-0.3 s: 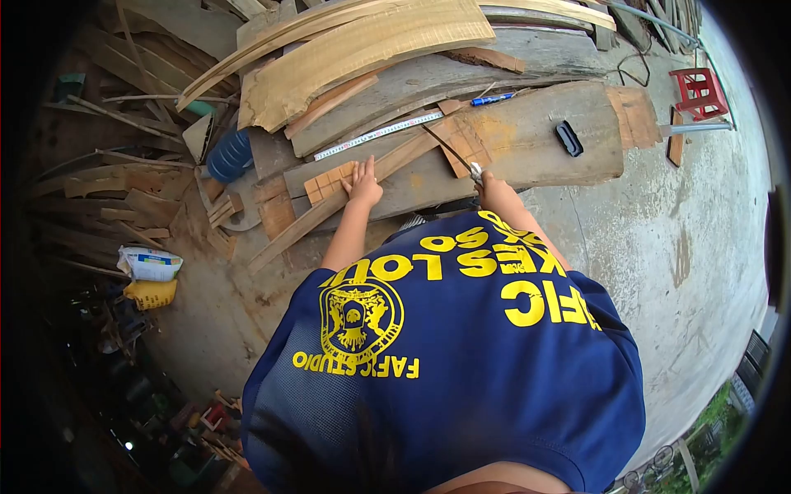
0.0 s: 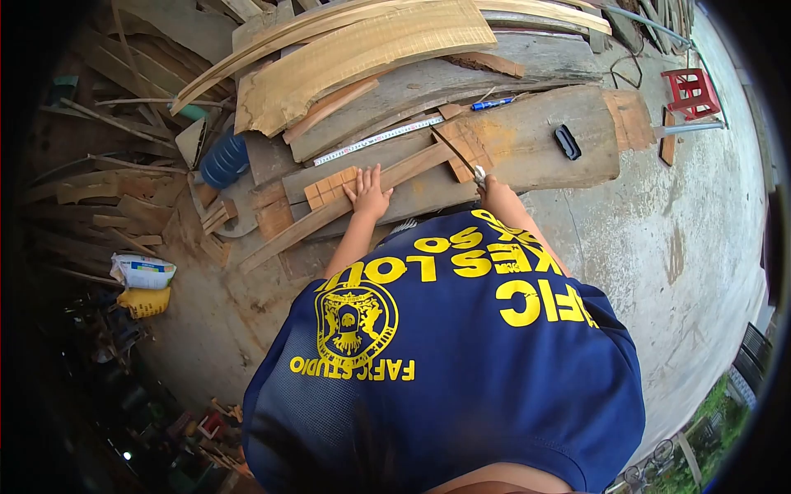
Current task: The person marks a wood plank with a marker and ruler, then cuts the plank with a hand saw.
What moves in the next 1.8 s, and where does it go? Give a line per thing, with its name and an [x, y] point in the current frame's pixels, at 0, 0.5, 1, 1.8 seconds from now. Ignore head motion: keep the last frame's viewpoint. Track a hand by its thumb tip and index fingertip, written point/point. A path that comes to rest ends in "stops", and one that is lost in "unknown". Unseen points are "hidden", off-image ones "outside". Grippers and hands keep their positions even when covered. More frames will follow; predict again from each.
hand saw: [461, 159] [462, 166] [462, 168] [466, 176]
right hand: [481, 189]/[489, 188] [482, 197]/[491, 196] [485, 202]/[491, 199] [487, 214]/[492, 209]

